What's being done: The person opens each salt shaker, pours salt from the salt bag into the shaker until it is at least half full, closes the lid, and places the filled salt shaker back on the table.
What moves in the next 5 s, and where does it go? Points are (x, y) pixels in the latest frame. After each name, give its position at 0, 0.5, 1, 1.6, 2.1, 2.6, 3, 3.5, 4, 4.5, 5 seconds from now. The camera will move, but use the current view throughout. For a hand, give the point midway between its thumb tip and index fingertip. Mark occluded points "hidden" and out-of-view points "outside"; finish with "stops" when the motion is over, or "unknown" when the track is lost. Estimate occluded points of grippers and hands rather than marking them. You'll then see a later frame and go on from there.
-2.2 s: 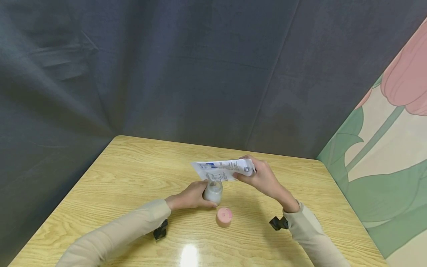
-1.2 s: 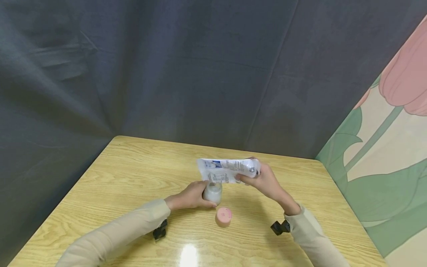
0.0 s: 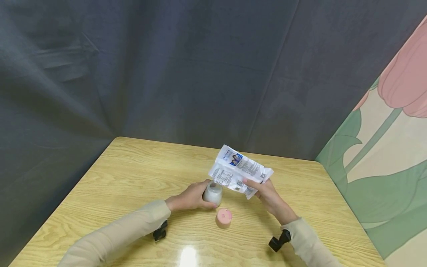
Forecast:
white printed salt bag: (240, 171) (243, 172) (245, 172) (245, 172) (243, 172) (243, 171) (244, 170) (243, 171) (245, 173) (246, 177) (251, 184)
left hand: (222, 196) (222, 195) (222, 194) (224, 184) (230, 178) (231, 173) (233, 172) (232, 172) (235, 170) (237, 171) (244, 176)
right hand: (249, 175) (251, 177) (253, 177) (252, 177) (250, 176) (250, 176) (251, 178) (251, 179) (255, 181) (253, 186) (252, 189)

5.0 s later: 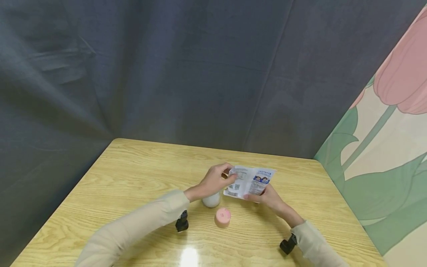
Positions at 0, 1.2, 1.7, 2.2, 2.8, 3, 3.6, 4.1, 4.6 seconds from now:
white printed salt bag: (250, 182) (263, 189) (263, 190) (264, 190) (261, 185) stops
left hand: (242, 174) (256, 183) (254, 192) (252, 193) (252, 188) (252, 185) (252, 179) (252, 175) (250, 170)
right hand: (250, 188) (266, 194) (267, 194) (267, 194) (269, 194) (270, 191) (279, 180) (289, 177) (285, 177)

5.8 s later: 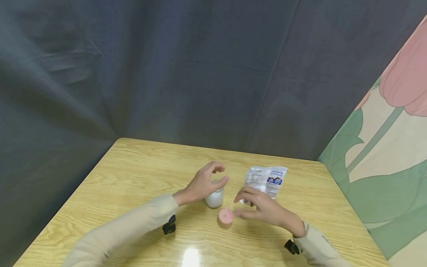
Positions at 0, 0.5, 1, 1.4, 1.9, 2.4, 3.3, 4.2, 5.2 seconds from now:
pink shaker lid: (225, 218) (225, 218) (225, 218) (225, 217) (226, 206) (224, 183) (217, 182) stops
left hand: (232, 173) (225, 179) (223, 186) (224, 190) stops
right hand: (241, 209) (231, 216) (227, 217) (228, 219) (229, 206) (229, 183) (222, 182) (221, 184) (218, 184)

